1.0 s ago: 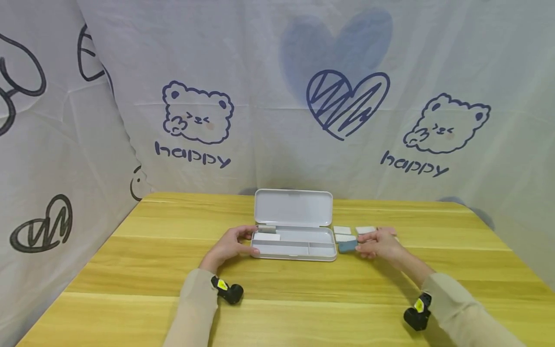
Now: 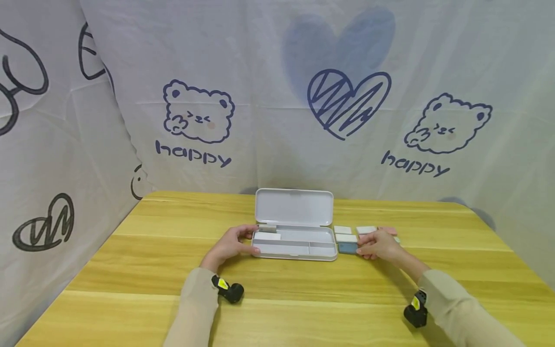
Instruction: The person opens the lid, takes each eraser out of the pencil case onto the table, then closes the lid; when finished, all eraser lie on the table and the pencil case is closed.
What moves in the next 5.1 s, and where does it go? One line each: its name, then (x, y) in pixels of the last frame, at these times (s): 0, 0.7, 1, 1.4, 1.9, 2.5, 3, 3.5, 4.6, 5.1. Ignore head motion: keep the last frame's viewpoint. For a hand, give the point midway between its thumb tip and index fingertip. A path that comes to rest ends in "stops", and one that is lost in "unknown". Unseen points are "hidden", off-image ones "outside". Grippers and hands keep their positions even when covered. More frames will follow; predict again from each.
right hand: (351, 244) (346, 237) (336, 234) (321, 232) (307, 230) (287, 228) (280, 229) stops

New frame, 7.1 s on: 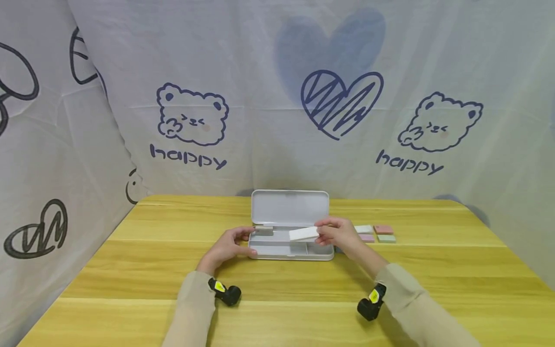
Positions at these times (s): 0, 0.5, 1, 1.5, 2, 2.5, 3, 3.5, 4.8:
long white eraser: (304, 233) (321, 240) (344, 246) (362, 248) (373, 247) (373, 249) stops
right hand: (312, 226) (328, 234) (350, 239) (368, 240) (377, 239) (375, 242) (374, 246) (373, 247) (345, 236)

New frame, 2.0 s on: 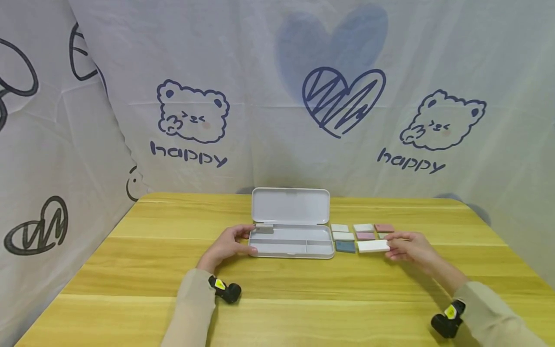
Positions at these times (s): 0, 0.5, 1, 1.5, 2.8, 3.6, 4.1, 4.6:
right hand: (378, 238) (376, 240) (375, 245) (374, 246) (346, 235) (312, 230) (294, 226) (277, 226)

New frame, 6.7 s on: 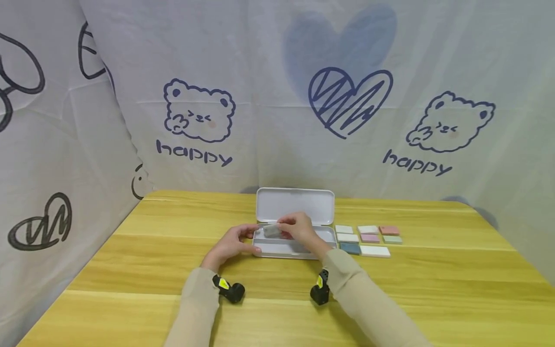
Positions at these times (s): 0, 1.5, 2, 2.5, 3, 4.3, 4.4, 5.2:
gray eraser: (272, 230) (300, 235) (319, 240) (338, 246) (360, 252) (407, 250) (409, 250) (401, 250)
right hand: (275, 223) (305, 228) (323, 232) (342, 239) (362, 246) (406, 243) (407, 242) (399, 244)

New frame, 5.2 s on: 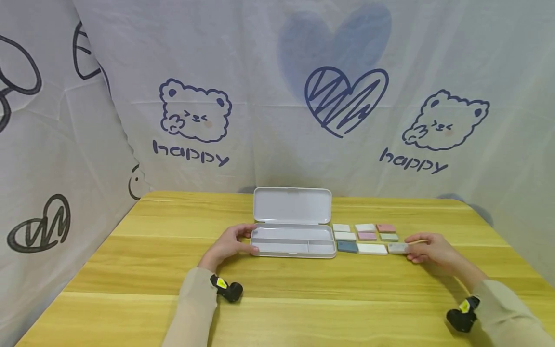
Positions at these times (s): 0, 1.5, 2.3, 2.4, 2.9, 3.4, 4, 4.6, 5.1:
right hand: (395, 242) (397, 245) (372, 238) (368, 237) (347, 231) (329, 224) (311, 214) (301, 199) (296, 190)

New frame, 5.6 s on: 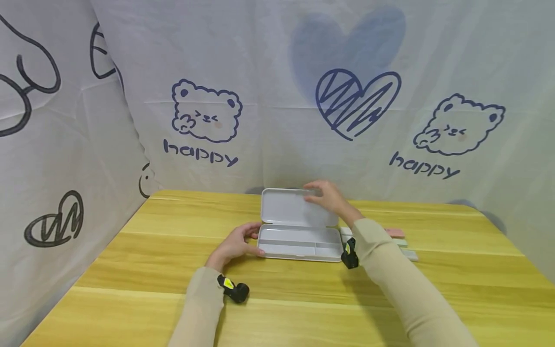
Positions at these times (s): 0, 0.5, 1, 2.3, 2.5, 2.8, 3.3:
white pencil case lid: (300, 206) (300, 207) (300, 208) (299, 229) (300, 234) (300, 238) hidden
right hand: (301, 192) (301, 192) (303, 191) (300, 228) (300, 234) (298, 240) unknown

